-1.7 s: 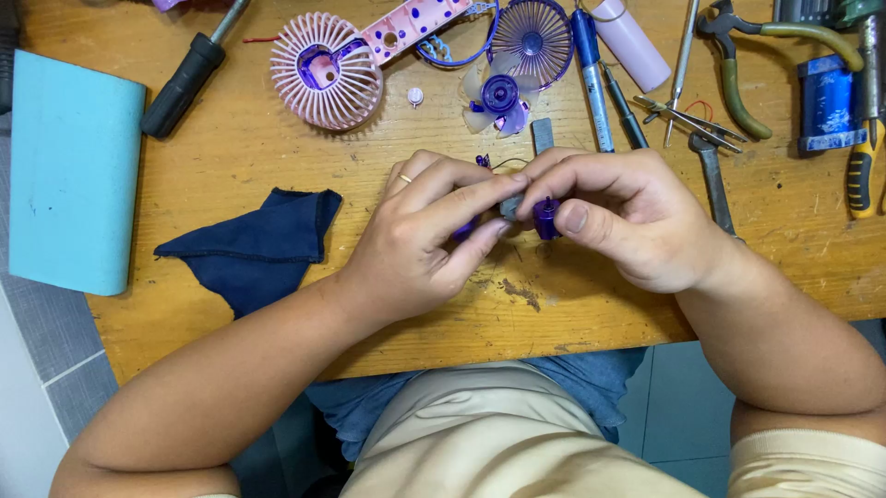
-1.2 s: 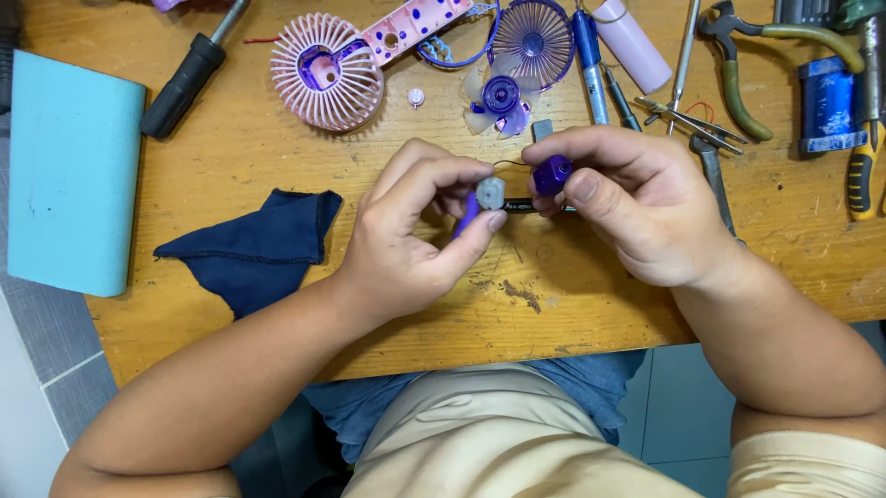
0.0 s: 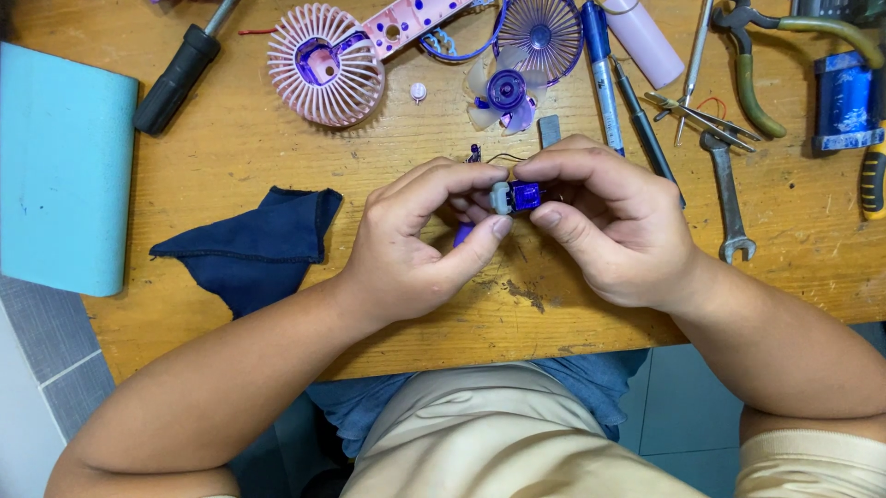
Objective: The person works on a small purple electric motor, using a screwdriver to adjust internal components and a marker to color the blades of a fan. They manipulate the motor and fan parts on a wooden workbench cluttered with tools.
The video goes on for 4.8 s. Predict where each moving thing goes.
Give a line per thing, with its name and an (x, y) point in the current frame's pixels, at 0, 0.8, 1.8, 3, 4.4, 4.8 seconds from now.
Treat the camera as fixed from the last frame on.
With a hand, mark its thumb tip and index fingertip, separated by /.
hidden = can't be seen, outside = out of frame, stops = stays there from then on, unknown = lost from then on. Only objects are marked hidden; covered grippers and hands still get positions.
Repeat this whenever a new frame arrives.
gray motor end cap: (500, 198) (500, 197) (497, 193) (505, 196) (507, 198) (518, 210)

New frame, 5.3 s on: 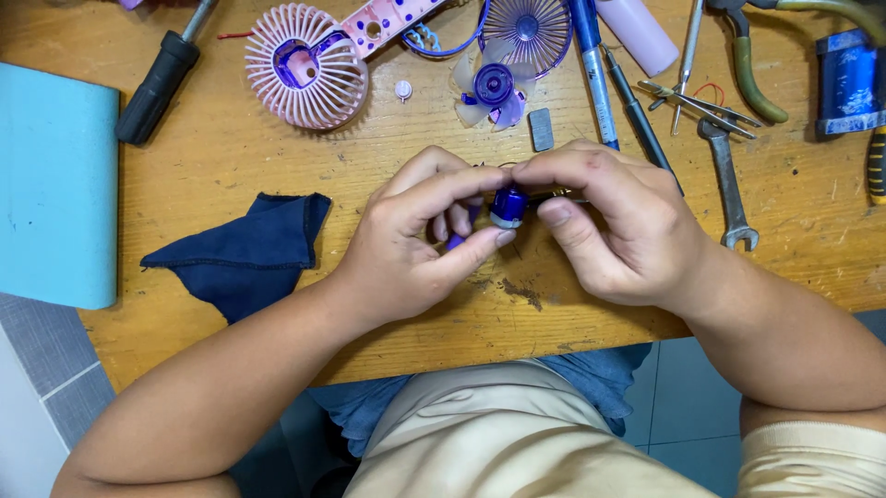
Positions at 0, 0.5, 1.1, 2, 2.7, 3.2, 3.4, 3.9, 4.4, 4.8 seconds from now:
small purple motor body: (509, 203) (499, 198) (501, 187) (489, 203) (489, 190) (491, 189) (495, 195) stops
gray motor end cap: (505, 220) (498, 216) (494, 203) (492, 219) (494, 206) (495, 204) (498, 210) stops
makeup brush with pink bristles: (556, 194) (556, 194) (556, 194) (556, 194) (556, 194) (556, 194) (556, 194) (556, 194) (556, 194) (569, 224)
left hand: (507, 234)/(505, 178) (502, 232)/(495, 172) (497, 230)/(506, 164) (496, 239)/(485, 190) (499, 219)/(487, 172) (501, 220)/(494, 173) (502, 230)/(499, 178) stops
right hand: (550, 209)/(524, 171) (513, 212)/(519, 165) (509, 219)/(521, 196) outside (695, 169)/(700, 137) (694, 168)/(710, 127) (829, 95)/(860, 54) (701, 194)/(725, 153) (575, 226)/(583, 178) (584, 243)/(603, 218)

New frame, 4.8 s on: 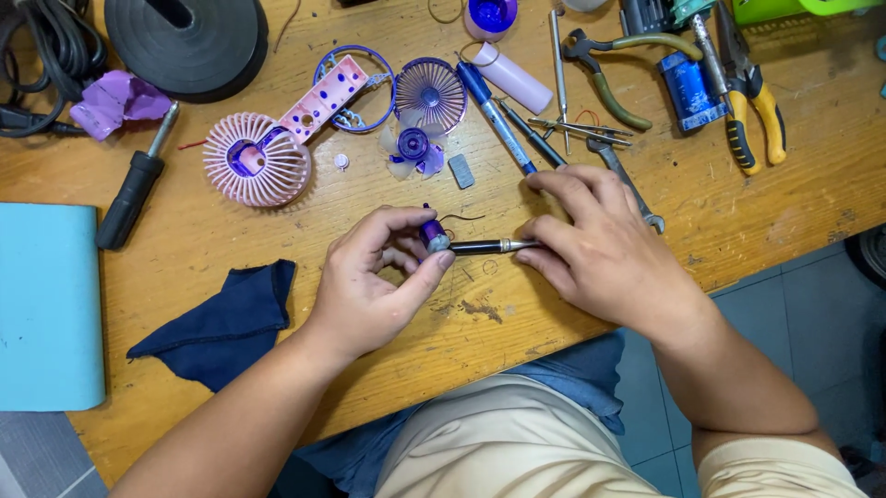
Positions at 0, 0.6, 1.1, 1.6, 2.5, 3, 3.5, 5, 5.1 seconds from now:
small purple motor body: (433, 232) (436, 233) (436, 229) (434, 231) (434, 234) (435, 234) (434, 235) (413, 253) (413, 253)
gray motor end cap: (439, 243) (438, 245) (437, 242) (435, 243) (435, 248) (436, 248) (435, 249) (417, 267) (417, 267)
slim gray precision screwdriver: (540, 144) (540, 144) (572, 149) (612, 164) (613, 176) hidden hidden hidden hidden
clear plastic cup of screwdriver bits: outside outside outside outside outside outside outside (596, 167) (596, 167)
small dark screwdriver bit: (503, 104) (503, 104) (521, 104) (590, 137) (570, 150) (560, 156) (539, 161) stops
left hand: (445, 258)/(432, 218) (442, 259)/(437, 219) (441, 255)/(439, 215) (439, 255)/(436, 216) (439, 259)/(436, 219) (440, 258)/(440, 218) (440, 260)/(439, 220) (422, 277)/(408, 232) (422, 277)/(409, 232)
right hand: (518, 257)/(529, 234) (571, 160)/(584, 146) (586, 171)/(575, 118) (613, 181)/(597, 159) (593, 168)/(600, 161) (566, 158)/(565, 147) unknown

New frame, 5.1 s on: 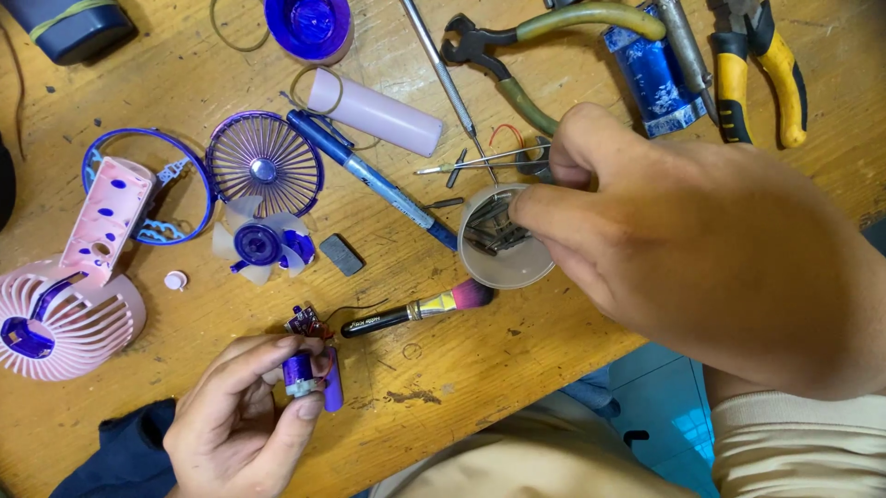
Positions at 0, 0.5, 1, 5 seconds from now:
small purple motor body: (298, 369) (303, 370) (308, 367) (291, 347)
gray motor end cap: (305, 387) (308, 387) (314, 385) (302, 360)
left hand: (314, 396)/(287, 343) (317, 397)/(290, 344) (321, 396)/(298, 344) (315, 375)/(281, 320)
right hand: (561, 208)/(592, 229) (540, 211)/(532, 240) (490, 209)/(527, 234) (382, 185)/(319, 159)

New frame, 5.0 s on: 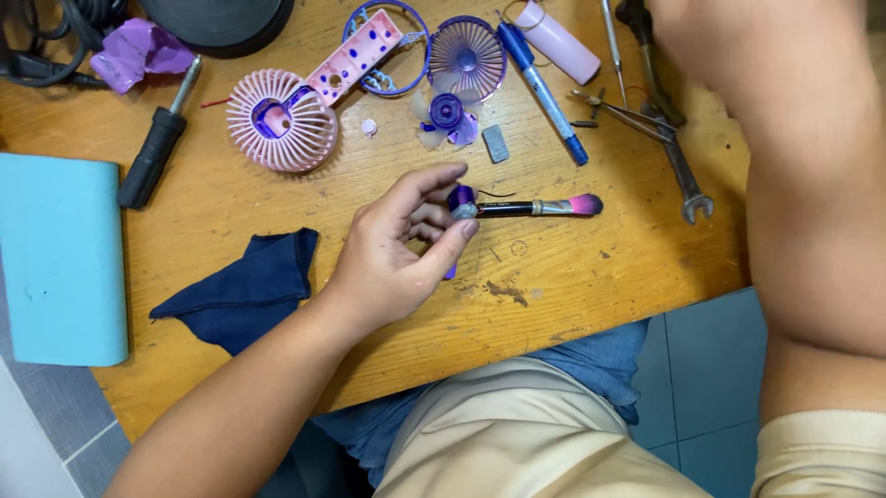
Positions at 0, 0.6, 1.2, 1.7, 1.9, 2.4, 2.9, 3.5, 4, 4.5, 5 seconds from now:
small purple motor body: (461, 198) hidden hidden hidden hidden hidden (419, 210) (441, 194) (447, 189) stops
gray motor end cap: (465, 212) hidden hidden hidden hidden hidden (424, 222) (444, 207) stops
slim gray precision screwdriver: hidden (535, 217) (520, 220) (504, 189) (501, 189) (490, 191) (570, 142) (604, 175) (597, 148) (597, 172) (595, 192)
small flat-tip screwdriver bit: hidden (516, 159) (523, 146) (559, 113) (550, 118) (530, 107) (529, 25) (470, 150) (456, 173) (465, 193) (463, 199)
left hand: (470, 228)/(463, 172) (483, 254)/(485, 214) (501, 255)/(502, 231) (492, 242)/(481, 233) (490, 242)/(476, 238) (488, 236)/(470, 239) (430, 232)/(439, 175) (462, 221)/(454, 180) (454, 221)/(453, 171) stops
right hand: (631, 39)/(598, 11) (508, 176)/(512, 146) (513, 161)/(524, 135) (547, 129)/(570, 93) (536, 136)/(556, 101) (498, 176)/(520, 91) (568, 99)/(545, 56) (528, 168)/(514, 153) (528, 162)/(522, 155) (521, 195)/(512, 180) (524, 209)/(513, 194)

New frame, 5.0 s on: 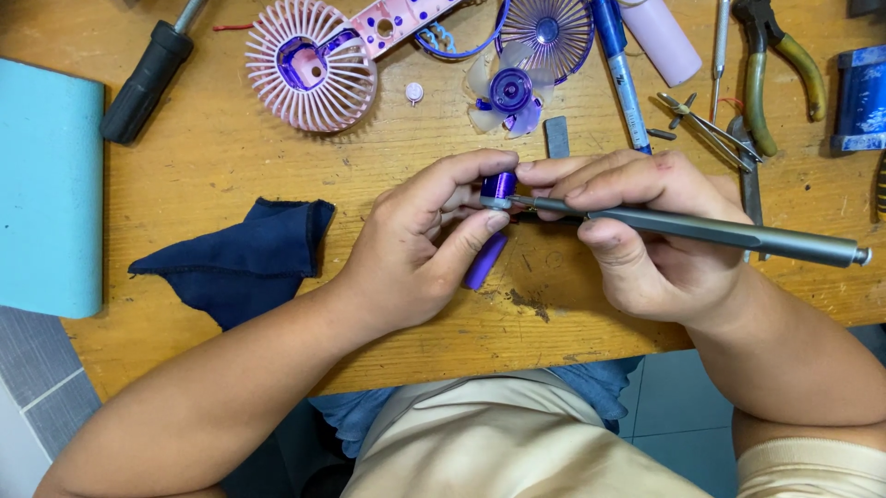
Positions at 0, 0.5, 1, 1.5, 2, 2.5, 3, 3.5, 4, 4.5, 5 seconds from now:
small purple motor body: (498, 184) (493, 185) (491, 189) (490, 188) (488, 185) (491, 174) (485, 173) (479, 190) (486, 181) (488, 180) (482, 184)
gray motor end cap: (496, 202) (491, 203) (487, 203) (486, 204) (486, 199) (492, 187) (489, 189) (498, 192) (504, 183) (506, 183) (497, 190)
slim gray precision screwdriver: (692, 228) (677, 240) (648, 260) (623, 285) (582, 307) (634, 292) (632, 207) (599, 229) (597, 224) (586, 219) (540, 211)
small flat-tip screwdriver bit: (519, 201) (513, 200) (508, 205) (504, 207) (500, 206) (521, 188) (631, 62) (510, 186) (516, 188) (513, 189) (504, 196)
left hand: (499, 218)/(509, 162) (495, 218)/(506, 167) (492, 219)/(505, 173) (492, 218)/(504, 174) (493, 216)/(504, 171) (498, 206)/(502, 158) (496, 208)/(488, 159) (510, 220)/(494, 174) (493, 211)/(491, 157) (482, 198)/(500, 153) (490, 209)/(491, 151)
right hand: (595, 229)/(581, 206) (574, 232)/(563, 212) (551, 244)/(543, 225) (533, 255)/(532, 231) (513, 259)/(516, 241) (542, 249)/(544, 221) (686, 189)/(631, 174) (584, 244)/(566, 205) (590, 235)/(569, 202) (592, 234)/(570, 198) (566, 240)/(553, 212)

